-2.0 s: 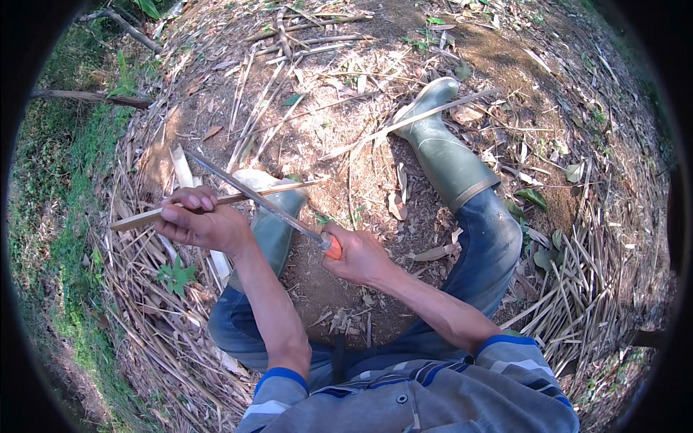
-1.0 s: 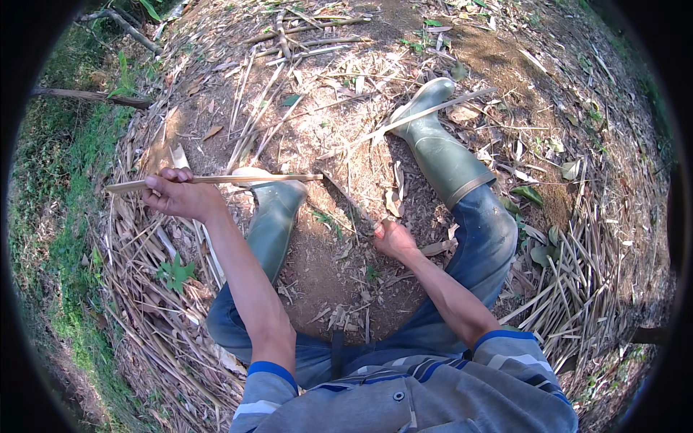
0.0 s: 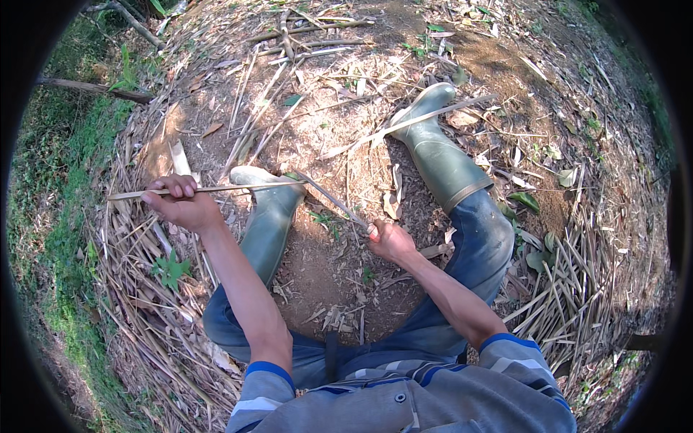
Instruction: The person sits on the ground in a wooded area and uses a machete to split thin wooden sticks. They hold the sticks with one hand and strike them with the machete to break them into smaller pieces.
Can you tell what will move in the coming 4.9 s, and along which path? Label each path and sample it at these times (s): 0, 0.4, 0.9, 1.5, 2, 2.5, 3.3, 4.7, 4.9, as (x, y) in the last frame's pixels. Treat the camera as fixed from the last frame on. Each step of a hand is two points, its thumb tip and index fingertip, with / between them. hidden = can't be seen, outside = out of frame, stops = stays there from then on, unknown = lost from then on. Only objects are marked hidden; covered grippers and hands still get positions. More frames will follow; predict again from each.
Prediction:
machete with orange handle: (342, 207) (353, 208) (364, 210) (329, 205) (336, 190) (368, 157) (377, 111) (294, 178) (296, 205)
thin bamboo strip: (211, 188) (219, 199) (277, 179) (305, 183) (291, 206) (304, 207) (266, 260) (283, 295) (283, 297)
left hand: (142, 199)/(165, 185) (264, 183)/(247, 184) (276, 186)/(287, 191) (292, 231)/(294, 240) (275, 253)/(272, 260) (271, 270)/(266, 276) (265, 294)/(267, 299) (282, 291)/(293, 297) (282, 295)/(293, 302)
right hand: (376, 238)/(380, 230) (375, 239)/(381, 231) (367, 240)/(372, 239) (377, 210)/(375, 201) (383, 197)/(386, 186) (397, 185)/(400, 178) (427, 167)/(426, 149) (346, 184)/(339, 176) (347, 187)/(338, 180)

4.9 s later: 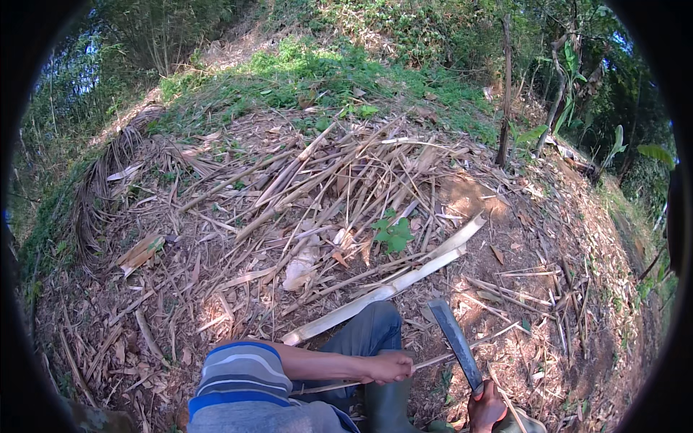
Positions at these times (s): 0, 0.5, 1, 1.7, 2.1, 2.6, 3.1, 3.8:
machete with orange handle: (466, 357) (516, 361) (520, 393) (491, 389) (489, 358) (459, 347) (452, 388) (450, 405)
thin bamboo strip: (412, 368) (461, 366) (489, 344) (483, 313) (521, 309) (516, 324) (499, 310) (470, 269)
left hand: (415, 368)/(407, 376) (403, 371)/(396, 378) (431, 338)/(428, 350) (474, 253)/(487, 258) (492, 242)/(497, 251) (481, 255)/(475, 265) (470, 228)/(465, 237) (392, 203)/(397, 205)
right hand: (481, 393)/(488, 387) (503, 397)/(509, 395) (483, 407)/(486, 403) (453, 402)/(454, 404) (449, 388)/(463, 386) (425, 386)/(438, 380) (425, 411)/(432, 410) (424, 418)/(424, 421)

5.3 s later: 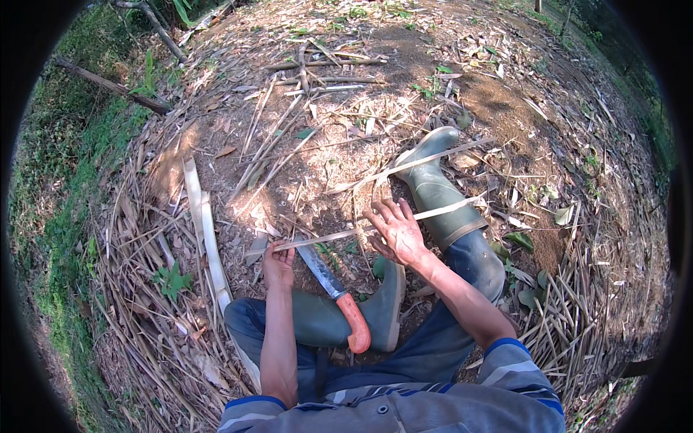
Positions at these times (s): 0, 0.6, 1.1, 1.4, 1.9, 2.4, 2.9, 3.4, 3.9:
machete with orange handle: (332, 287) (332, 287) (331, 287) (345, 281) (446, 233) (436, 236) (414, 180) (344, 231) (340, 234)
thin bamboo strip: (374, 227) (334, 220) (266, 141) stops
thin bamboo strip: (412, 165) (412, 165) (412, 165) (412, 165) (412, 165) (389, 168) (320, 178) (266, 293) (199, 266)
left hand: (266, 245)/(273, 242) (284, 263)/(281, 263) (259, 218)/(254, 211) (296, 281)/(292, 277) (339, 199)/(339, 184) (347, 213)/(345, 211) (312, 269)/(318, 270) (229, 325)/(246, 315) (175, 267)/(173, 255)
right hand: (376, 236)/(371, 216) (374, 234)/(367, 219) (344, 325)/(347, 289) (358, 307)/(357, 292) (434, 298)/(446, 279) (436, 300)/(446, 281) (405, 253)/(414, 237) (356, 291)/(364, 281) (357, 296)/(364, 283)

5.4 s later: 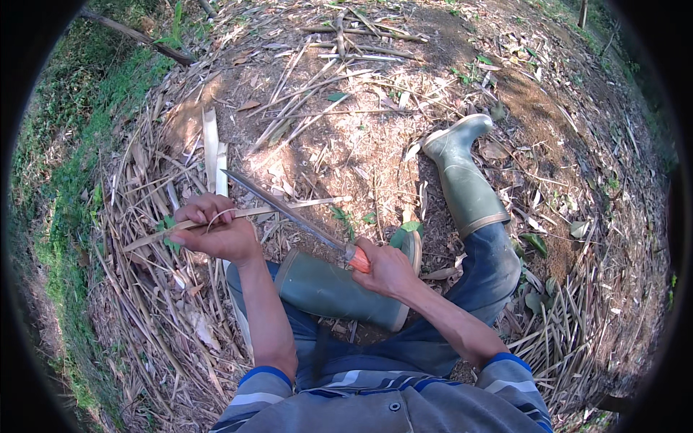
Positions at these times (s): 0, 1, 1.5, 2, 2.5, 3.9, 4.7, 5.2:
machete with orange handle: (305, 224) (358, 205) (369, 194) (363, 196) (308, 201) (335, 194) (291, 204) (357, 190)
thin bamboo strip: (238, 213) (123, 274) (186, 186) (183, 196) (206, 182) (200, 188) (209, 178) (190, 182)
left hand: (167, 243)/(199, 217) (151, 237)/(181, 211) (163, 204)/(194, 189) (152, 200)/(178, 187) (164, 201)/(191, 189) (144, 197)/(158, 175) (143, 219)/(166, 196) (146, 215)/(168, 196)
right hand: (360, 261)/(366, 244) (393, 242)/(398, 231) (394, 225)/(401, 218) (383, 227)/(392, 219) (338, 245)/(342, 232) (359, 233)/(366, 222) (346, 240)/(348, 223) (383, 216)/(391, 212)

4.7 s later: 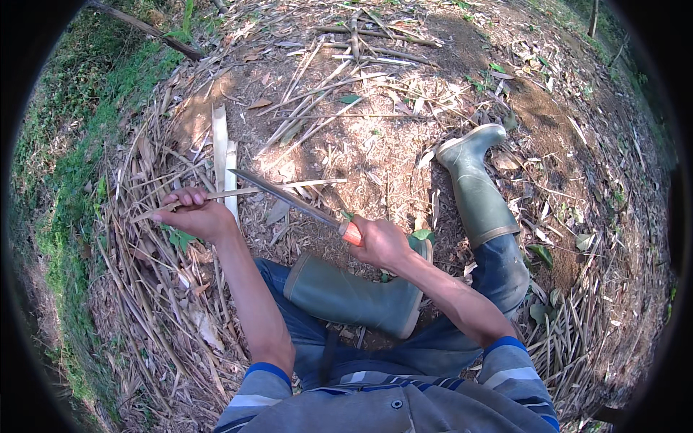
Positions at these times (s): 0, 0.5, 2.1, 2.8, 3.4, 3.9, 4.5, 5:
machete with orange handle: (305, 208) (370, 195) (375, 201) (525, 163) (377, 81) (350, 171) (329, 180) (320, 184)
thin bamboo strip: (238, 192) (238, 188) (216, 208) (449, 177) (313, 111) (264, 163) (252, 167) (253, 163)
left hand: (151, 220)/(176, 197) (155, 215)/(179, 196) (123, 250)/(131, 237) (340, 211)/(352, 217) (231, 70)/(293, 63) (165, 169)/(209, 152) (151, 189)/(187, 172) (149, 176)/(183, 164)
right hand: (359, 247)/(362, 230) (396, 223)/(403, 219) (398, 223)/(406, 221) (453, 180)/(459, 170) (340, 158)/(353, 153) (368, 221)/(376, 205) (356, 224)/(363, 213) (373, 226)/(378, 216)

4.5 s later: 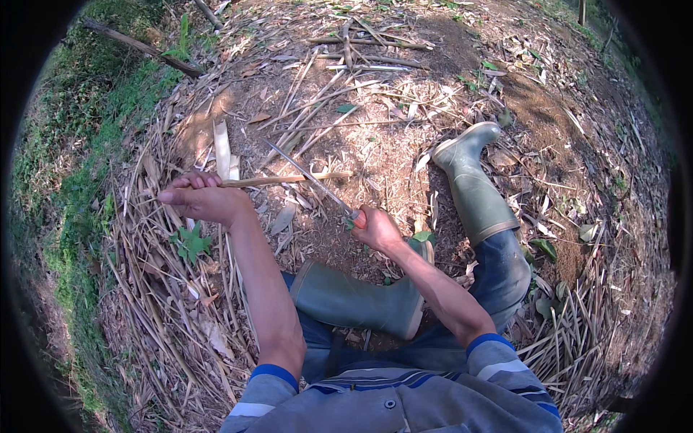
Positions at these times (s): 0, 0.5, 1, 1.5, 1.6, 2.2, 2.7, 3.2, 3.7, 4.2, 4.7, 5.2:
machete with orange handle: (325, 191) (317, 196) (370, 188) (352, 203) (372, 201) (399, 209) (370, 216) (347, 187) (341, 192) (346, 219) (353, 175) (314, 135)
thin bamboo strip: (249, 182) (251, 179) (243, 181) (248, 182) (240, 187) (246, 196) (243, 191) (244, 190) (240, 195) (239, 194) (255, 185) (247, 198)
left hand: (158, 205)/(191, 189) (156, 194)/(187, 183) (152, 195)/(179, 184) (143, 189)/(171, 179) (144, 195)/(171, 185) (148, 212)/(168, 203) (152, 208)/(173, 190) (151, 213)/(186, 194) (151, 210)/(183, 197) (159, 194)/(193, 186) (178, 199)/(206, 198) (176, 207)/(202, 211)
right hand: (353, 231)/(360, 220) (370, 232)/(374, 222) (396, 210)/(407, 211) (397, 235)/(401, 224) (402, 226)/(406, 220) (404, 229)/(411, 233) (382, 257)/(383, 251) (357, 239)/(361, 235) (358, 243)/(363, 232) (360, 265)/(366, 257) (368, 237)/(374, 225) (340, 208)/(346, 197)

